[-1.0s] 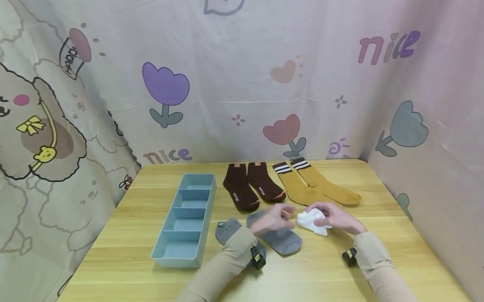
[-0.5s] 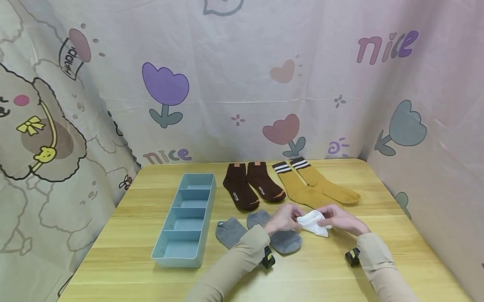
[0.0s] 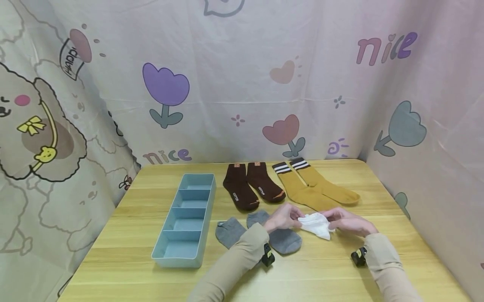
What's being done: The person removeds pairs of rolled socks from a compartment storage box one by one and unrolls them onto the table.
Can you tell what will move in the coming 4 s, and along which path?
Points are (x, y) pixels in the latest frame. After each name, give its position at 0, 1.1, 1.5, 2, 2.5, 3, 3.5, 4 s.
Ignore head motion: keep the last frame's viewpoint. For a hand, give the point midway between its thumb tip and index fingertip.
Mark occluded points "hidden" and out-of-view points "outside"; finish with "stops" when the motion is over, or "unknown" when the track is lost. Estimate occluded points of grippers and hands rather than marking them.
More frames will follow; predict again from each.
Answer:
pair of white socks: (315, 225) (320, 233) (319, 231) (321, 235) (324, 239) (322, 239) stops
left hand: (299, 225) (311, 240) (308, 234) (311, 240) (311, 253) stops
right hand: (319, 227) (318, 227) (318, 224) (318, 227) (316, 220) (314, 221) (311, 211) (312, 208)

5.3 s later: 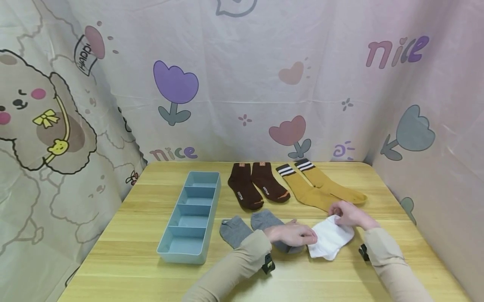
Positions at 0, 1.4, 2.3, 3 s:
pair of white socks: (330, 237) (325, 244) (316, 240) (317, 235)
left hand: (314, 244) (295, 222) (286, 217) (295, 210)
right hand: (332, 223) (342, 257) (334, 256) (337, 250)

